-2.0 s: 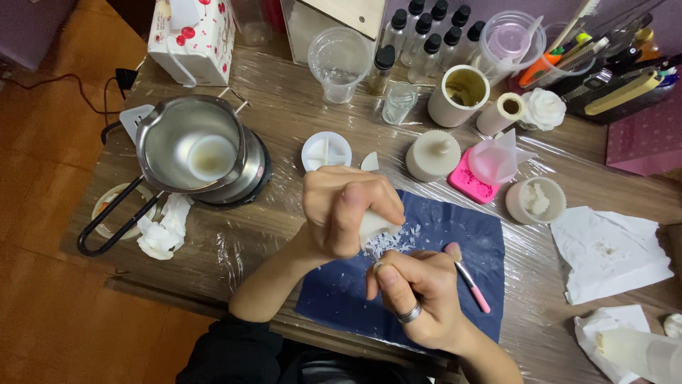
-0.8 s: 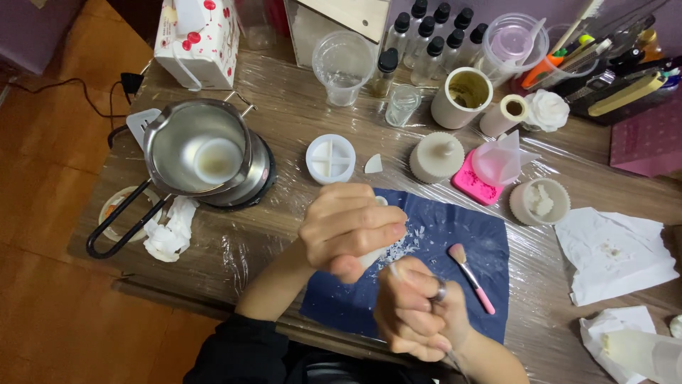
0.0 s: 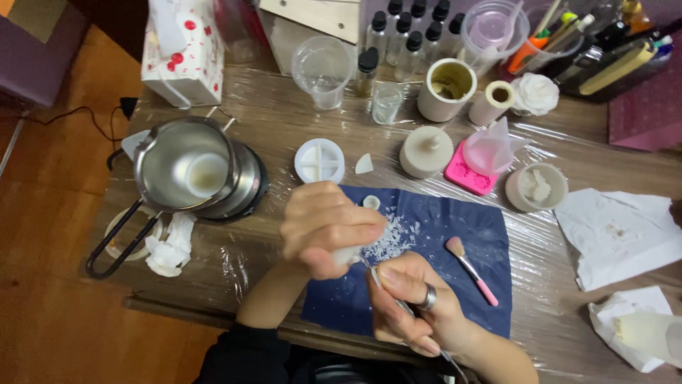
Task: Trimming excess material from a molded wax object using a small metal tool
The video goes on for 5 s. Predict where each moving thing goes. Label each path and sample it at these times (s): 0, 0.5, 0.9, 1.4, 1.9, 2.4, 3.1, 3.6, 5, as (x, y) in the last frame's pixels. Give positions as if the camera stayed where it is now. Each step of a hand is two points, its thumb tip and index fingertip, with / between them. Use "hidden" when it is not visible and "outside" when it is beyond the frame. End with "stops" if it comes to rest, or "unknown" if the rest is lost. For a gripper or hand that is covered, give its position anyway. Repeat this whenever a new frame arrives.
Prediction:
white molded wax piece: (346, 255) (348, 254) (335, 249) (357, 227) (358, 217) (357, 224) (358, 228) (357, 231) (343, 219)
thin metal carving tool: (409, 313) (405, 310) (429, 324) (387, 255) (351, 264) (380, 254) (373, 257) stops
left hand: (314, 261)/(378, 232) (318, 269)/(368, 228) (288, 263)/(350, 230) (357, 170)/(378, 232) (370, 154)/(382, 222) (343, 170)/(383, 226) (345, 195)/(375, 229) (331, 198)/(379, 234) (314, 163)/(365, 217)
right hand: (379, 271)/(399, 318) (371, 269)/(394, 307) (386, 261)/(409, 293) (396, 272)/(388, 270) (355, 275)/(380, 293) (391, 274)/(374, 257) (381, 279)/(368, 269) (381, 275)/(370, 274) (380, 272)/(370, 276)

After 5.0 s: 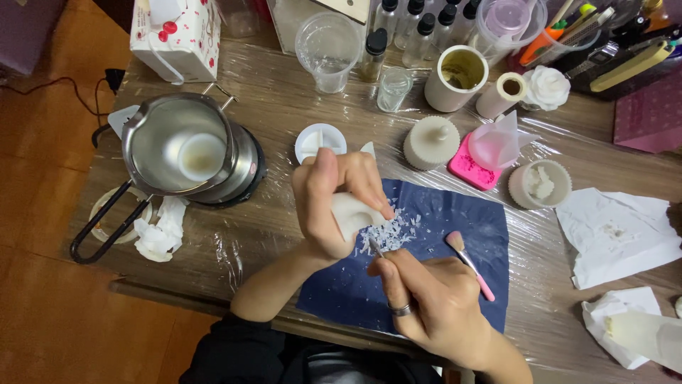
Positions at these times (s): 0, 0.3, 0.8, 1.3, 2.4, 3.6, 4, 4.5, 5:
white molded wax piece: (353, 214) (365, 224) (368, 228) (364, 231) (361, 231) (350, 216) (360, 228) (376, 225) (362, 205)
thin metal carving tool: (379, 252) (383, 249) (382, 254) (383, 259) hidden hidden hidden (387, 231) (374, 234)
left hand: (323, 152)/(374, 212) (336, 182)/(385, 220) (342, 188)/(387, 223) (335, 192)/(384, 228) (331, 193)/(383, 227) (316, 166)/(375, 212) (349, 196)/(378, 223) (352, 190)/(392, 219) (335, 141)/(378, 198)
right hand: (387, 269)/(375, 272) (395, 271)/(378, 270) (394, 275)/(381, 279) (396, 278)/(379, 283) (387, 267)/(371, 279) (385, 259)/(371, 272) (388, 261)/(376, 282) (390, 247)/(377, 275) (383, 250)/(373, 266)

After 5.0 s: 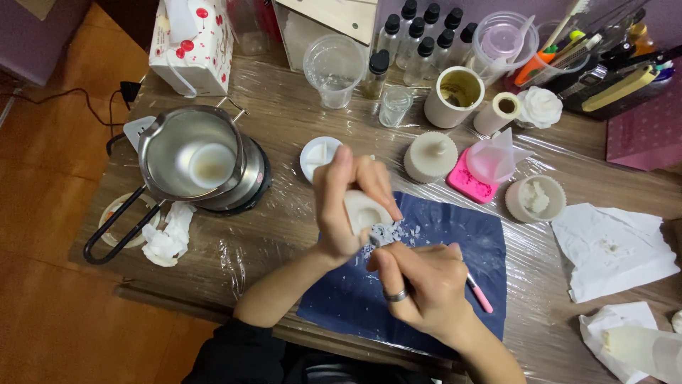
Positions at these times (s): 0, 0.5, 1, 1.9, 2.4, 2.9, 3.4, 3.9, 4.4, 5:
white molded wax piece: (364, 212) (367, 226) (383, 228) (372, 223) (383, 224) (384, 226) (354, 218) (375, 231) stops
thin metal carving tool: (375, 241) (384, 239) (393, 231) (387, 234) (392, 229) (392, 234) (402, 269) (477, 279) (416, 251) (395, 246)
left hand: (340, 152)/(379, 207) (339, 186)/(384, 220) (359, 189)/(398, 221) (353, 196)/(385, 210) (361, 189)/(394, 211) (368, 172)/(403, 227) (328, 167)/(371, 210) (364, 186)/(396, 231) (358, 182)/(389, 223) (352, 192)/(384, 220)
right hand: (384, 255)/(374, 271) (394, 256)/(389, 288) (398, 246)/(393, 278) (394, 249)/(385, 280) (399, 242)/(391, 277) (397, 248)/(387, 270) (428, 278)/(383, 256) (416, 270)/(447, 285) (429, 271)/(406, 240) (414, 265)/(398, 243)

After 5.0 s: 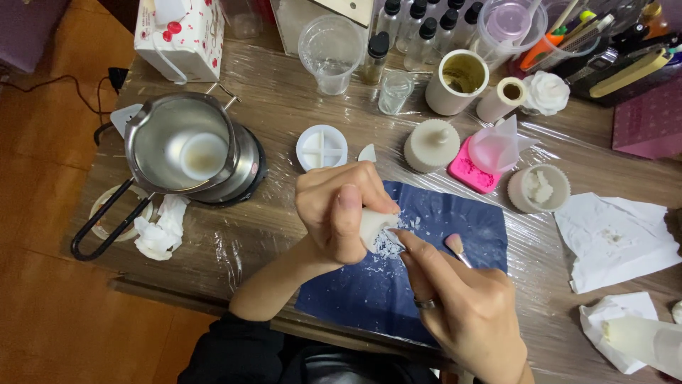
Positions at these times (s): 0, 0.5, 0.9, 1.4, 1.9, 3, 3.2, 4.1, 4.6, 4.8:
white molded wax piece: (375, 225) (364, 227) (359, 225) (369, 224) (384, 204) (388, 194) (384, 192) (348, 194) (359, 209) (373, 217)
thin metal carving tool: (396, 240) (384, 239) (386, 243) (383, 240) (392, 222) (396, 206) (394, 199) (415, 262) (392, 246) (390, 244)
left hand: (353, 186)/(386, 214) (337, 192)/(372, 214) (333, 185)/(371, 212) (352, 179)/(379, 214) (369, 158)/(392, 201) (367, 145)/(390, 191) (366, 135)/(391, 187) (316, 133)/(354, 182) (333, 152)/(372, 200) (356, 161)/(386, 216)
right hand: (416, 260)/(401, 237) (402, 264)/(385, 234) (395, 266)/(388, 238) (394, 264)/(388, 237) (401, 250)/(400, 222) (401, 222)/(397, 206) (400, 215)/(397, 209) (410, 269)/(420, 238) (398, 264)/(392, 238) (399, 267)/(390, 241)

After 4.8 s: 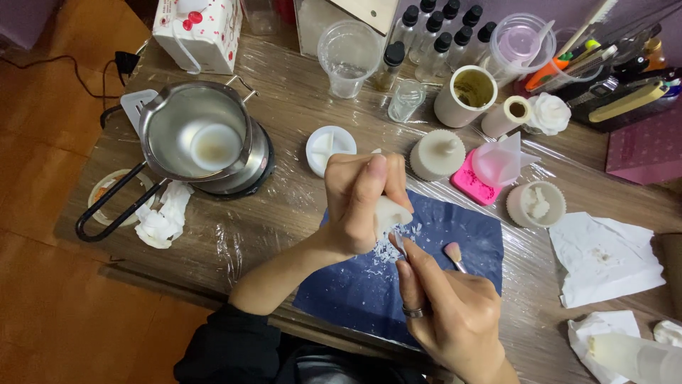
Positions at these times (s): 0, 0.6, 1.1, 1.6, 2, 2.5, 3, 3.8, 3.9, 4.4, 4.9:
white molded wax piece: (391, 214) (400, 223) (407, 220) (398, 197) (378, 193) (379, 203) (399, 226) (408, 233) (408, 232) (411, 230) (386, 208)
thin metal carving tool: (400, 244) (398, 243) (401, 234) (399, 211) (415, 235) (433, 270) (404, 254) (404, 257) (403, 254) (405, 244) (399, 240)
left hand: (382, 158)/(401, 216) (395, 176)/(405, 224) (397, 172)/(407, 219) (390, 135)/(405, 190) (362, 130)/(385, 185) (371, 139)/(390, 198) (407, 174)/(409, 225) (408, 190)/(414, 235) (406, 188)/(415, 234) (402, 187)/(419, 230) (373, 153)/(394, 198)
right hand: (407, 267)/(400, 241) (408, 269)/(406, 246) (406, 254)/(410, 233) (402, 226)/(405, 219) (409, 247)/(424, 219) (430, 278)/(436, 250) (408, 272)/(407, 250) (414, 277)/(409, 249) (415, 274)/(406, 245) (408, 261)/(414, 242) (410, 258)/(405, 240)

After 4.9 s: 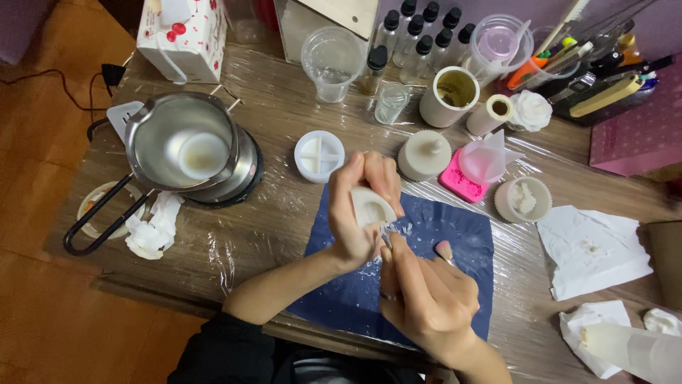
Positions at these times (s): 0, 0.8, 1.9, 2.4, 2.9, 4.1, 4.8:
white molded wax piece: (371, 208) (378, 235) (390, 239) (362, 211) (377, 227) (396, 216) (391, 204)
thin metal carving tool: (386, 239) (376, 262) (383, 257) (375, 250) (375, 257) (387, 238) (388, 218)
left hand: (355, 154)/(378, 198) (371, 184)/(396, 237) (377, 202)/(407, 240) (344, 155)/(375, 205) (380, 178)/(390, 228) (390, 179)/(410, 218) (374, 169)/(398, 192)
right hand: (397, 256)/(392, 239) (383, 282)/(382, 255) (388, 270)/(397, 256) (378, 263)/(376, 251) (380, 270)/(380, 256) (392, 250)/(391, 251) (389, 233)/(392, 248)

